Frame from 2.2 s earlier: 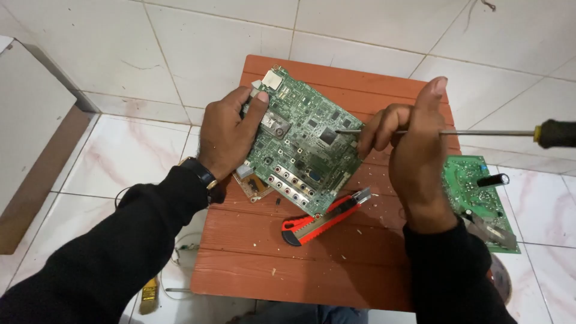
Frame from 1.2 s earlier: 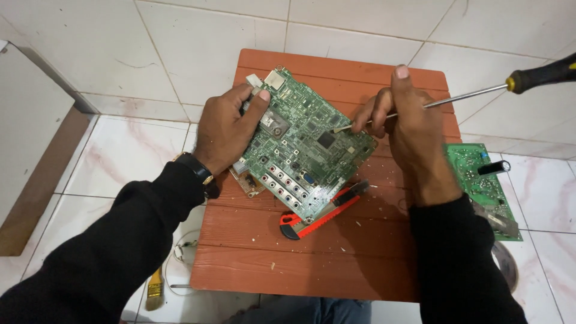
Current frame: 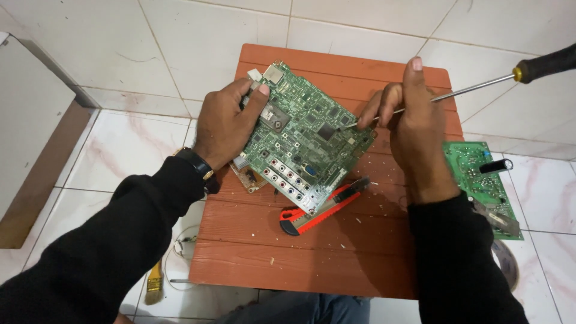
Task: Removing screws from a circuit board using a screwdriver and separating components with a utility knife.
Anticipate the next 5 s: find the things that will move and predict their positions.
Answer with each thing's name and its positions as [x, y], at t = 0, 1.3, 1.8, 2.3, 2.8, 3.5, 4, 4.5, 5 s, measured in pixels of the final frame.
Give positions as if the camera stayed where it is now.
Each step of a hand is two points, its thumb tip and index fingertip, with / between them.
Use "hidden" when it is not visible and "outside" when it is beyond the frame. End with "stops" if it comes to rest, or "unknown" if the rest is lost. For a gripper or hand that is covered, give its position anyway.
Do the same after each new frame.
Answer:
green circuit board with AV sockets: [305, 138] [309, 148] [309, 155] [308, 157] stops
black and yellow screwdriver: [479, 86] [500, 100] [476, 110] [456, 111] [451, 110] [450, 105] [452, 101] [446, 113] [449, 112]
left hand: [263, 90]/[262, 106] [271, 95]/[258, 120] [277, 100]/[267, 115] [276, 100]/[266, 117] [278, 101]/[264, 118] [278, 102]/[269, 119] [277, 100]/[268, 116] [278, 101]/[268, 116] [278, 102]/[266, 121]
right hand: [421, 64]/[389, 123] [462, 63]/[406, 120] [440, 70]/[383, 129] [415, 77]/[366, 134] [411, 78]/[370, 135] [403, 80]/[371, 137] [411, 77]/[374, 134] [409, 82]/[366, 135] [408, 82]/[372, 136]

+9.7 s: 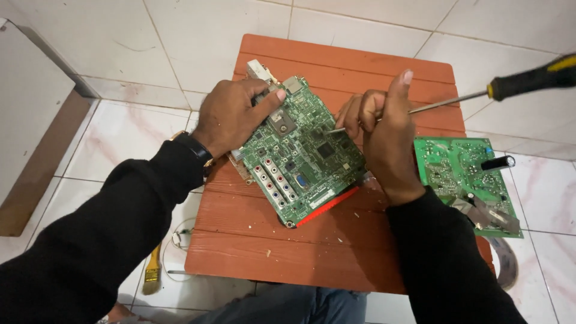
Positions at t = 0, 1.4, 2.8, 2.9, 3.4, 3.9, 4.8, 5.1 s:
black and yellow screwdriver: [455, 101] [456, 96] [452, 95] [455, 98] [450, 100] [449, 99] [443, 146] [441, 147]
right hand: [411, 75]/[378, 129] [416, 80]/[378, 134] [409, 80]/[374, 137] [411, 82]/[375, 138] [402, 83]/[371, 142] [405, 80]/[368, 140] [379, 78]/[347, 112] [384, 74]/[338, 104]

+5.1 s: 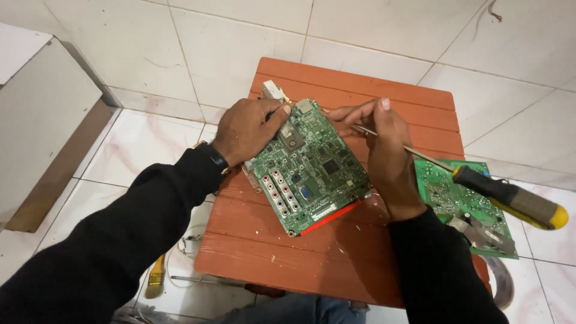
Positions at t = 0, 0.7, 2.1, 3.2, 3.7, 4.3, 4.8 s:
green circuit board with AV sockets: [309, 167] [307, 162] [265, 152] [273, 155] [275, 154] [273, 154] [271, 157]
black and yellow screwdriver: [441, 166] [434, 172] [386, 178] [432, 144] [416, 152] [406, 156] [406, 149]
small brown circuit board: [253, 179] [253, 179] [306, 140] stops
left hand: [285, 108]/[274, 130] [281, 105]/[277, 120] [234, 65]/[248, 97] [237, 86]/[262, 99] [240, 84]/[261, 102] [239, 84]/[264, 102] [234, 83]/[263, 107]
right hand: [390, 98]/[348, 122] [401, 92]/[358, 106] [345, 117]/[324, 122] [364, 110]/[336, 145] [346, 121]/[330, 150] [338, 121]/[319, 147] [336, 116]/[318, 144]

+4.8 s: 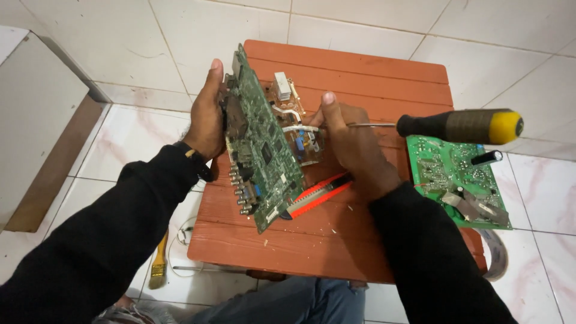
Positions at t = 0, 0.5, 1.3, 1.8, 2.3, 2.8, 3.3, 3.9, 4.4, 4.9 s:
left hand: [212, 65]/[247, 89] [212, 64]/[245, 91] [216, 69]/[254, 75] [215, 68]/[248, 90] [218, 70]/[246, 101] [218, 70]/[246, 101] [218, 71]/[252, 92] [218, 71]/[246, 99] [217, 70]/[249, 93] [215, 70]/[243, 97]
right hand: [323, 94]/[306, 125] [323, 98]/[305, 130] [331, 97]/[315, 138] [331, 96]/[316, 138] stops

